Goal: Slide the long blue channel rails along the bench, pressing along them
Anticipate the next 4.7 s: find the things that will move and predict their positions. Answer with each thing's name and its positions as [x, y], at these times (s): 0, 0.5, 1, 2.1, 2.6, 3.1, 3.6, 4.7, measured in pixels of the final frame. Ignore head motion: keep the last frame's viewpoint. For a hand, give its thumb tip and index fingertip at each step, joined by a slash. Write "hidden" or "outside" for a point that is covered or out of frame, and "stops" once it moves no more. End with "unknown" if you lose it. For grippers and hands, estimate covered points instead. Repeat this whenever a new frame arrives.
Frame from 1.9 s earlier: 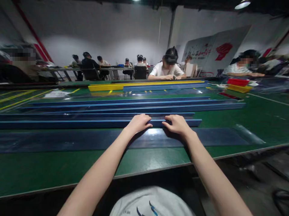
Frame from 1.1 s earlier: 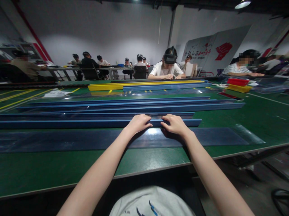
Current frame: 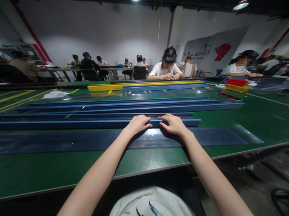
long blue channel rail: [93, 122] [93, 122] [93, 122] [94, 121] [99, 121] [101, 121] [101, 121] [106, 121]
right hand: [161, 123]/[158, 119] [161, 123]/[158, 119] [161, 123]/[158, 119] [159, 122]/[161, 124] [167, 122]/[169, 123] [163, 122]/[165, 122] [159, 122]/[163, 124] [161, 124]/[162, 123]

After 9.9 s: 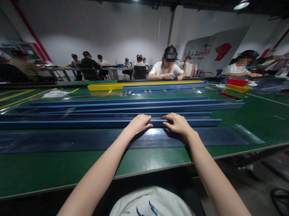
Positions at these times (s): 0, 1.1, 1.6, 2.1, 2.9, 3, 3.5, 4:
long blue channel rail: [110, 121] [110, 121] [112, 121] [116, 121] [115, 121] [116, 121] [120, 121] [120, 121]
right hand: [164, 123]/[162, 119] [158, 123]/[162, 124] [160, 123]/[163, 124] [167, 122]/[169, 123] [160, 122]/[163, 124] [160, 122]/[164, 124] [166, 122]/[169, 123] [160, 124]/[164, 123]

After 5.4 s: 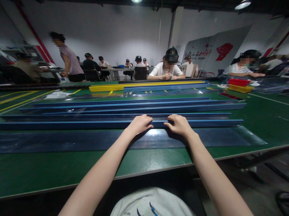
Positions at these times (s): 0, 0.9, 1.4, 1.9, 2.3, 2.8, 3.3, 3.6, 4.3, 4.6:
right hand: [165, 123]/[167, 123] [163, 123]/[164, 122] [163, 124]/[162, 121] [163, 123]/[161, 120] [163, 124]/[161, 120] [163, 124]/[164, 122] stops

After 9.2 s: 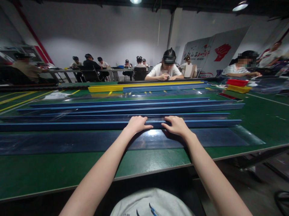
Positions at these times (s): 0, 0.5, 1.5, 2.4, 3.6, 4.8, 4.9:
long blue channel rail: [121, 123] [122, 123] [122, 123] [124, 123] [126, 123] [128, 123] [130, 123]

